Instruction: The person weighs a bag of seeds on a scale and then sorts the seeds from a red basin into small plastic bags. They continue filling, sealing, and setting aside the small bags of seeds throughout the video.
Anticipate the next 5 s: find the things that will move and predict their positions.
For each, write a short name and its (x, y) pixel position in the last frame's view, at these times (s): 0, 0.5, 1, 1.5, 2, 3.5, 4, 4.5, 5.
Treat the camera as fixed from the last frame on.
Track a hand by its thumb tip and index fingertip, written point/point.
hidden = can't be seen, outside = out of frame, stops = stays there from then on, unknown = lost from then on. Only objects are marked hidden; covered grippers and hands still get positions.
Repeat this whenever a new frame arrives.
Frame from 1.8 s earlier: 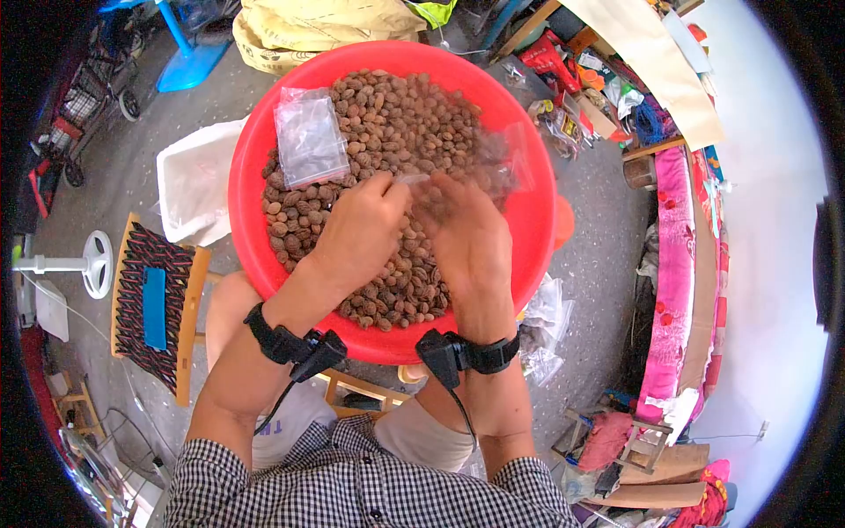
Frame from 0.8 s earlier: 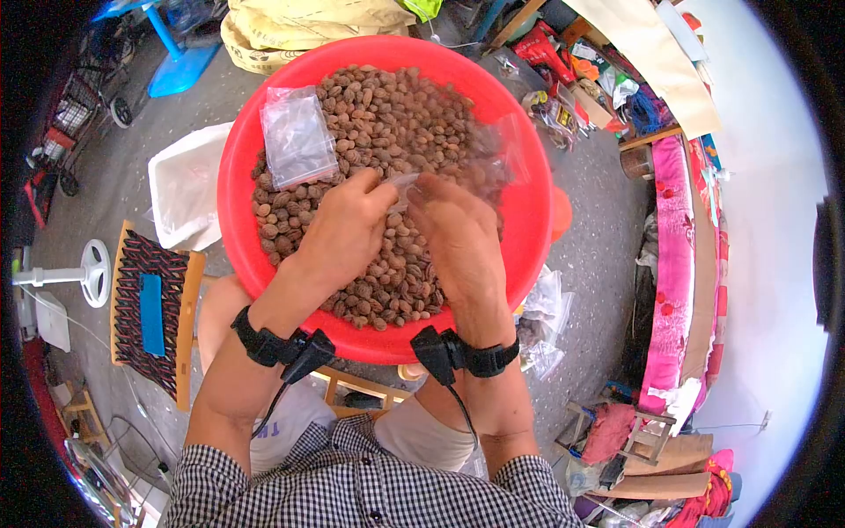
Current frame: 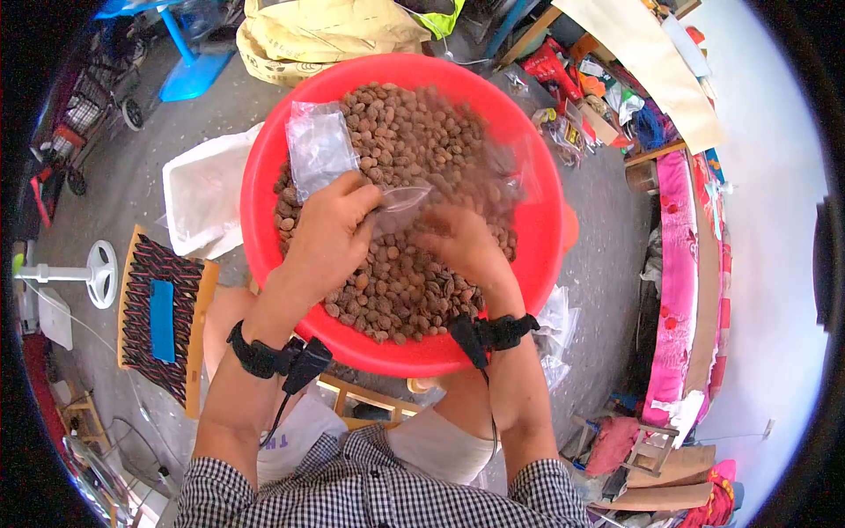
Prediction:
left hand: (370, 219)/(376, 202) (364, 218)/(366, 208) (365, 218)/(372, 206) (369, 222)/(374, 209) (371, 227)/(388, 208) (383, 227)/(390, 207) (374, 226)/(381, 211) (368, 228)/(367, 218) (368, 239)/(369, 227)
right hand: (424, 240)/(428, 222) (418, 252)/(420, 219) (412, 254)/(412, 233) (428, 243)/(423, 227) (456, 201)/(458, 191) (431, 205)/(437, 186) (473, 175)/(469, 174) (442, 187)/(440, 170) (422, 182)/(428, 166)

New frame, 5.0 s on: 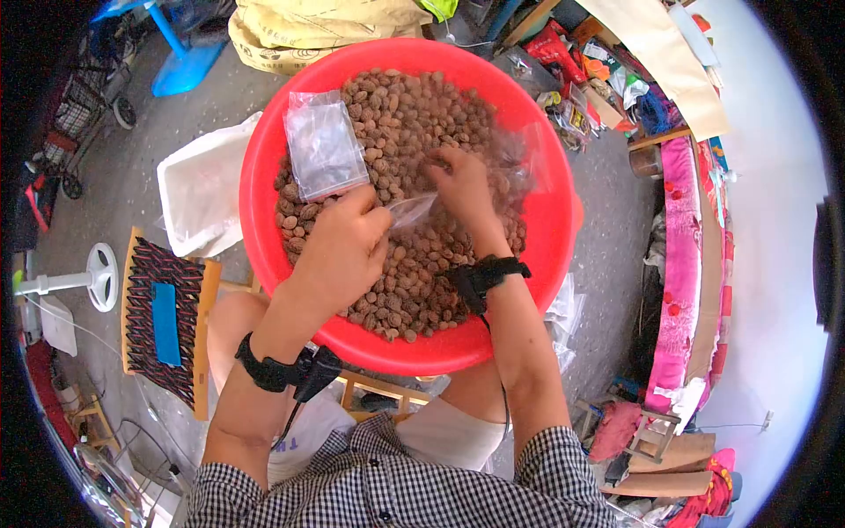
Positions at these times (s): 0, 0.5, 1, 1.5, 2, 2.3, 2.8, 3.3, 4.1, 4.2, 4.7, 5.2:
small clear plastic zip bag: (409, 213) (407, 205) (400, 207) (403, 209) (412, 229) (423, 247) (391, 208) (389, 204) (417, 202) (421, 202) (420, 202) (406, 197)
left hand: (377, 238)/(378, 225) (376, 223)/(383, 208) (374, 217)/(383, 201) (376, 219)/(385, 202) (409, 234)/(414, 219) (395, 256)/(413, 236) (380, 225)/(383, 215) (373, 224)/(387, 210) (408, 230)/(420, 214) (412, 232)/(422, 216) (399, 229)/(414, 215) (395, 224)/(394, 217)
right hand: (429, 172)/(435, 156) (439, 162)/(445, 150) (424, 200)/(419, 171) (422, 200)/(414, 177) (436, 215)/(427, 197) (441, 229)/(424, 206) (423, 229)/(415, 192) (404, 214)/(402, 190) (471, 158)/(453, 156) (483, 156)/(460, 153) (477, 164)/(436, 157) (510, 155)/(481, 148)

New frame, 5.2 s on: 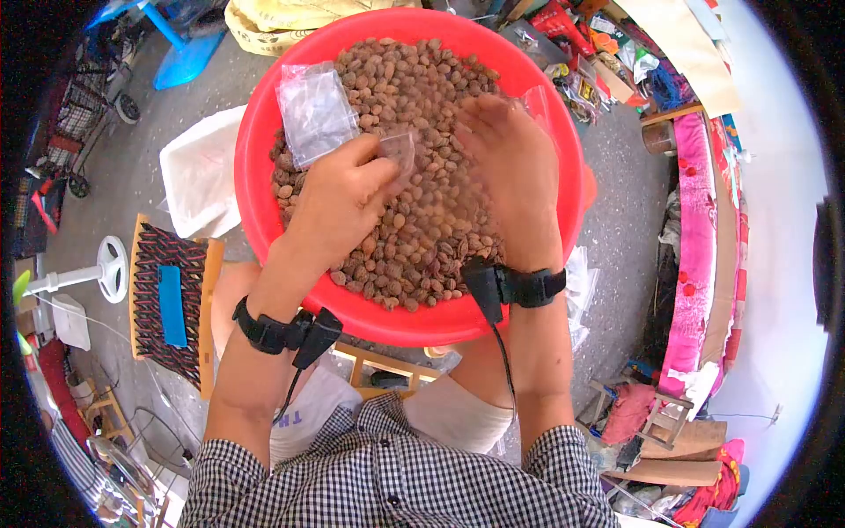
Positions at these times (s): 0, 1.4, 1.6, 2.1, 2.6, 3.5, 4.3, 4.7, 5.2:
small clear plastic zip bag: (397, 156) (400, 160) (406, 159) (408, 160) (409, 165) (394, 173) (389, 158) stops
left hand: (387, 184)/(385, 176) (383, 196)/(390, 183) (384, 196)/(389, 186) (390, 193)/(398, 183) (387, 193)/(402, 181) (372, 194)/(389, 173) (366, 189)/(382, 171) (358, 184)/(376, 173) (368, 187)/(386, 173)
right hand: (505, 109)/(475, 105) (473, 115)/(455, 106) (485, 135)/(462, 129) (457, 134)/(438, 115) (462, 119)/(442, 105) (422, 134)/(412, 130) (439, 161)/(439, 129) (430, 161)/(425, 138) (445, 142)/(440, 127)

